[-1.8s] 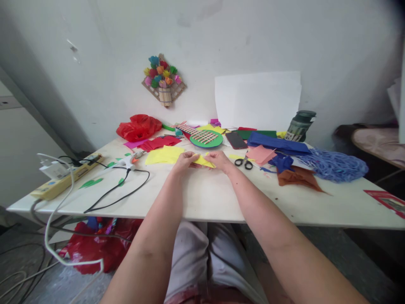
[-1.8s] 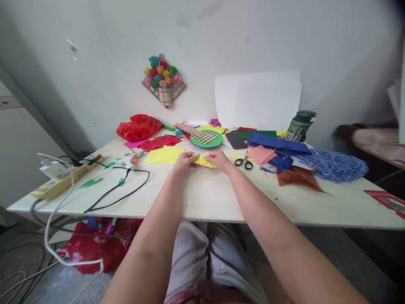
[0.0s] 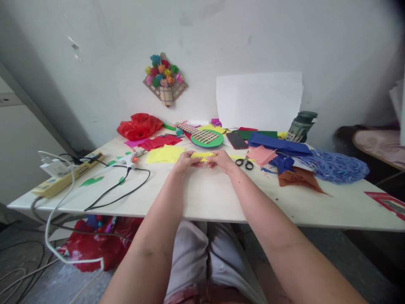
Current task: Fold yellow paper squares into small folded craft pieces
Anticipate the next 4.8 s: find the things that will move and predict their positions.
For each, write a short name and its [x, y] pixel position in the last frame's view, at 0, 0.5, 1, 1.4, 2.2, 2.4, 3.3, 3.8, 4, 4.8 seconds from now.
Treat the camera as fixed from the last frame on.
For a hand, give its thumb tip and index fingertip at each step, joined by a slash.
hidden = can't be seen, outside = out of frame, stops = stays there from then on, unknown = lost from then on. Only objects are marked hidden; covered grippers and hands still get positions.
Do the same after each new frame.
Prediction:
left hand: [203, 158]/[201, 158] [201, 158]/[201, 157] [200, 158]/[200, 156] [198, 158]/[200, 154] [193, 153]/[199, 154] [195, 157]/[200, 152] [198, 151]/[197, 156] stops
right hand: [205, 158]/[207, 158] [205, 159]/[208, 158] [206, 157]/[207, 156] [206, 157]/[205, 154] [211, 153]/[207, 154] [208, 155]/[206, 155] [210, 147]/[207, 154] [205, 155]/[208, 160] stops

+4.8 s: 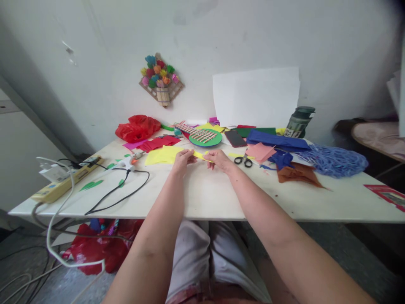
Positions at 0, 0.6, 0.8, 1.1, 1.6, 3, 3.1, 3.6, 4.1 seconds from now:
left hand: [195, 150]/[194, 155] [199, 153]/[198, 157] [198, 151]/[197, 155] [198, 153]/[195, 158] [192, 150]/[189, 154] [165, 150]/[164, 149] [169, 153]/[167, 151] [178, 162]/[177, 159] [177, 153]/[178, 154]
right hand: [203, 157]/[205, 161] [202, 156]/[204, 161] [203, 156]/[206, 160] [200, 156]/[202, 161] [194, 158]/[195, 163] [211, 151]/[210, 151] [212, 153]/[212, 154] [219, 145]/[219, 149] [214, 148]/[214, 152]

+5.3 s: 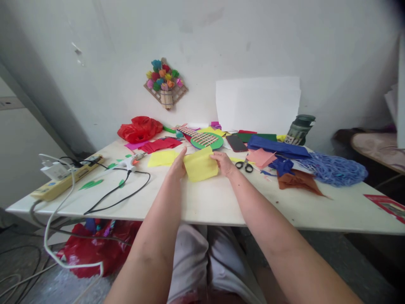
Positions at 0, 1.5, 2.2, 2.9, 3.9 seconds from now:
left hand: [187, 147]/[194, 155] [200, 160]/[198, 162] [200, 159]/[199, 161] [201, 162]/[201, 162] [197, 160]/[200, 159]

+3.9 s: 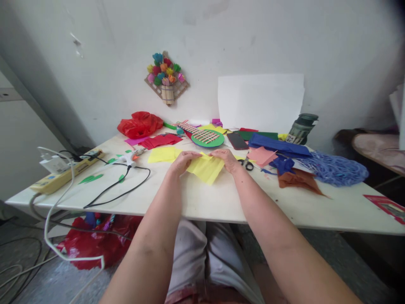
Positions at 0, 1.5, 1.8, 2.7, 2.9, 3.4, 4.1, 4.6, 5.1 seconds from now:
right hand: [213, 155]/[209, 154] [209, 156]/[209, 157] [210, 155]/[211, 157] [207, 156]/[205, 154] [205, 159]/[205, 156] [205, 162]/[205, 158] [208, 154]/[205, 153] [209, 155]/[206, 149] [208, 158]/[203, 154]

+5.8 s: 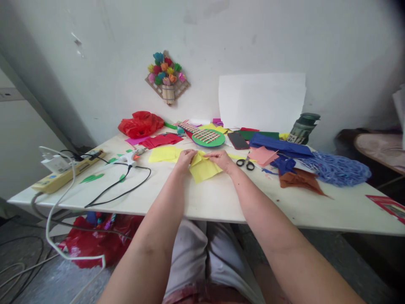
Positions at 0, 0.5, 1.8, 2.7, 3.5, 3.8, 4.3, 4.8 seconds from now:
left hand: [197, 152]/[194, 157] [200, 151]/[197, 158] [203, 152]/[200, 158] [205, 154]/[201, 157] [205, 153]/[202, 157] [206, 153]/[202, 158] [201, 150]/[197, 156] [202, 152]/[196, 158]

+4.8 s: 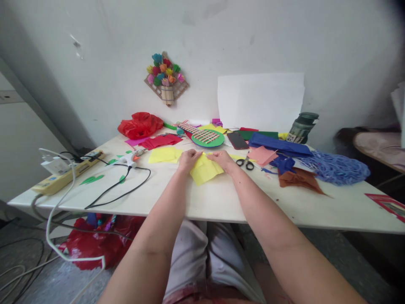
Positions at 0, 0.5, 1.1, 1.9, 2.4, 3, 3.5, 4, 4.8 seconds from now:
yellow paper square: [205, 169] [203, 159] [203, 162] [203, 158] [205, 159] [205, 159] [204, 161] stops
left hand: [201, 152]/[196, 158] [193, 146]/[190, 151] [198, 149]/[193, 155] [194, 147]/[193, 156] [195, 149]/[194, 156] [196, 151]/[196, 154] [195, 151]/[195, 155] [195, 150]/[196, 154] [199, 152]/[197, 155]
right hand: [207, 156]/[208, 159] [208, 155]/[208, 153] [207, 157]/[206, 156] [207, 155]/[207, 156] [208, 153]/[206, 153] stops

